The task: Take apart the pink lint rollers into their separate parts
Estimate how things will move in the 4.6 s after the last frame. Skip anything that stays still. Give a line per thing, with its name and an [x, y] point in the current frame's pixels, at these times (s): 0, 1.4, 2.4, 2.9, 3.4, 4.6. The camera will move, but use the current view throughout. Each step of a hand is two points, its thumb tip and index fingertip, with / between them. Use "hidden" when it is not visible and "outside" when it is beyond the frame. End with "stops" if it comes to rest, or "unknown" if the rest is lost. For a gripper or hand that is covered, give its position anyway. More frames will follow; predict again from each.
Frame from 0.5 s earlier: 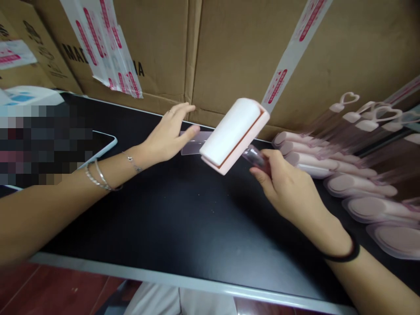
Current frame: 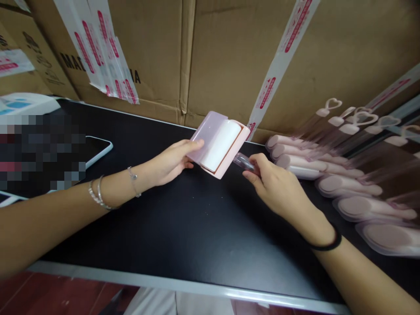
pink lint roller with heart handle: [224, 148] [236, 153] [313, 176] [308, 180] stops
translucent purple roller cover: [206, 137] [229, 158] [312, 181] [308, 185] stops
small clear-handled screwdriver: hidden hidden [252, 161] [233, 150] [212, 153] hidden
translucent purple roller cover: hidden hidden hidden hidden outside [211, 161]
white lint roll: hidden hidden hidden hidden [410, 200] [215, 161]
pink roller bracket: hidden hidden hidden hidden outside [224, 170]
clear pink handle with heart loop: hidden hidden hidden hidden outside [235, 179]
left hand: [201, 137]/[205, 141] [225, 184]/[212, 157] [235, 173]/[233, 181] [226, 163]/[219, 162] [205, 157]/[202, 151] [211, 168]/[205, 155]
right hand: [247, 171]/[250, 167] [265, 153]/[250, 156] [307, 152]/[319, 156] unknown

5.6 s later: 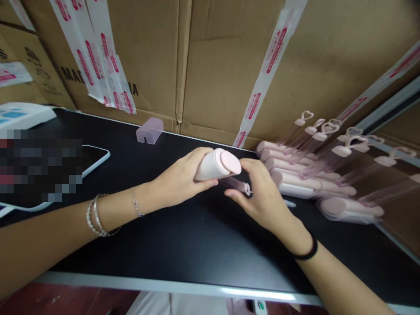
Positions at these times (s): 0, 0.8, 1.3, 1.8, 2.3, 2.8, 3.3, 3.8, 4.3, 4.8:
white lint roll: [212, 165] [216, 189] [213, 195] [183, 166] [157, 143] [191, 165] [191, 179] [196, 179] [199, 183] [203, 186]
pink roller bracket: [230, 164] [229, 191] [227, 197] [230, 177] [205, 184] [207, 166] [196, 162] stops
clear pink handle with heart loop: [239, 186] [222, 165] [222, 168] [243, 164] [213, 166] [205, 149] stops
left hand: [217, 183]/[217, 158] [207, 185]/[224, 173] [213, 189]/[219, 190] unknown
right hand: [226, 192]/[231, 167] [233, 190]/[227, 180] [229, 196]/[224, 185] [246, 189]/[240, 187] [217, 210]/[216, 184] [214, 188]/[213, 172] [209, 209]/[207, 196] [210, 212]/[205, 196] [215, 217]/[203, 201] [217, 219]/[210, 212]

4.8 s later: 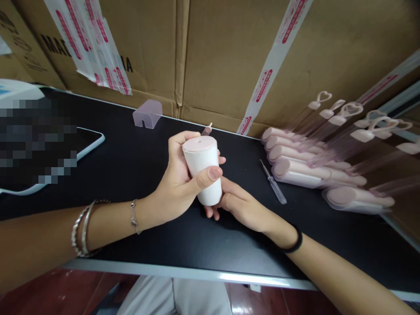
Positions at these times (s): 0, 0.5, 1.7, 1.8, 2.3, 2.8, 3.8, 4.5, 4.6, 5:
small clear-handled screwdriver: [274, 183] [274, 183] [274, 183] [274, 183] [274, 183] [274, 183] [274, 183] [262, 203] [269, 200] [250, 184]
white lint roll: [203, 171] [215, 181] [221, 186] [221, 186] [219, 188] [220, 190] [215, 179] [206, 176] stops
round pink end cap: [199, 144] [215, 171] hidden hidden hidden hidden [190, 178] hidden hidden hidden
left hand: [220, 171]/[200, 143] [228, 199]/[218, 156] [195, 189]/[215, 174] [195, 189]/[215, 175] [191, 189]/[215, 179] [192, 192]/[211, 185] [203, 193]/[206, 173] [200, 187]/[202, 169] stops
right hand: [218, 206]/[211, 199] [208, 207]/[210, 175] [234, 197]/[228, 184] [234, 198]/[229, 184] [234, 200]/[228, 188] [234, 201]/[230, 190] [262, 161]/[265, 157] [262, 176]/[251, 175] [268, 189]/[257, 184] [257, 188]/[254, 192]

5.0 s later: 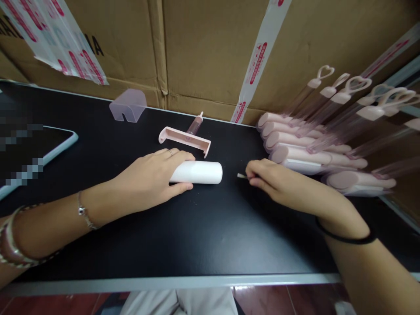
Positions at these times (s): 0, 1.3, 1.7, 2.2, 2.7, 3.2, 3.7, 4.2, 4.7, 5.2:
small clear-handled screwdriver: [245, 177] [280, 171] [241, 184] [241, 186] [240, 190] [243, 188] [243, 189] [253, 180] [248, 161] [256, 166]
white lint roll: [196, 172] [199, 170] [186, 150] [187, 156] [188, 156] [188, 156] [188, 156] [173, 142] [180, 144] [256, 154]
left hand: [190, 184]/[192, 163] [195, 182]/[195, 161] [195, 153]/[202, 151] [195, 157]/[202, 155] [195, 158]/[201, 151] [195, 158]/[201, 152] [197, 158]/[201, 153] [186, 145]/[186, 144] [195, 149]/[190, 143] [206, 204]/[209, 168]
right hand: [253, 180]/[250, 185] [251, 170]/[249, 174] [227, 187]/[213, 176] [225, 188]/[215, 183] [221, 190]/[212, 185] [225, 188]/[216, 183] [224, 190]/[216, 185] [233, 181]/[226, 177] [244, 163]/[243, 155] [249, 167]/[251, 142]

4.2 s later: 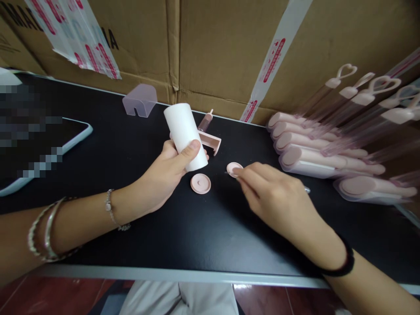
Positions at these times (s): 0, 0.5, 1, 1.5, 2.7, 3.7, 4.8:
small clear-handled screwdriver: [264, 180] [257, 161] [267, 165] [284, 174] stops
white lint roll: [186, 137] [194, 139] [272, 154] [324, 127] [330, 124] [289, 138] [174, 85]
round pink end cap: [234, 170] [234, 170] [233, 163] [231, 156] [167, 98] [159, 105] [159, 105]
left hand: [200, 141]/[198, 141] [210, 145]/[203, 140] [216, 201]/[219, 165] [238, 164]/[242, 145] [171, 98]/[176, 102] unknown
right hand: [244, 180]/[236, 176] [254, 162]/[253, 154] [265, 167]/[267, 140] [312, 135]/[314, 117] [319, 127]/[330, 115] [278, 145]/[291, 124] [295, 140]/[294, 126]

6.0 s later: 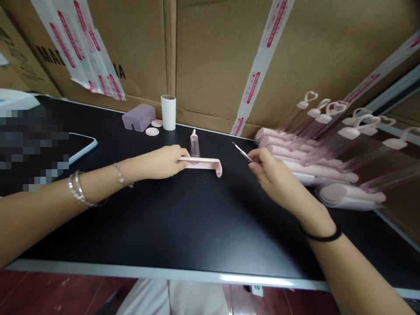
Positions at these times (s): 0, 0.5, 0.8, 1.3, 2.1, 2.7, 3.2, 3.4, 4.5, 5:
small clear-handled screwdriver: [248, 157] [232, 167] [233, 169] [232, 173] [222, 175] [219, 174] [222, 172] [222, 172] [217, 171] [233, 171]
pink roller bracket: [200, 163] [204, 148] [206, 153] [209, 155] [206, 154] [207, 154] [207, 153] [206, 153] [209, 157] [199, 147]
clear pink handle with heart loop: [194, 144] [198, 141] [199, 145] [196, 147] [191, 145] [192, 145] [191, 144] [191, 144] [200, 136] [200, 136]
left hand: [188, 164]/[188, 163] [205, 158]/[203, 162] [209, 167]/[204, 173] [209, 164]/[206, 174] [202, 166]/[198, 176] [204, 165]/[199, 175] [204, 164]/[200, 174] [204, 164]/[200, 174] [208, 171]/[199, 179] [202, 165]/[198, 169]
right hand: [250, 165]/[246, 163] [237, 177]/[237, 177] [237, 178]/[246, 182] [237, 180]/[254, 192] [227, 184]/[237, 194] [224, 182]/[229, 186] [229, 182]/[230, 185] [229, 181]/[230, 185] [222, 182]/[224, 188] [241, 177]/[241, 180]

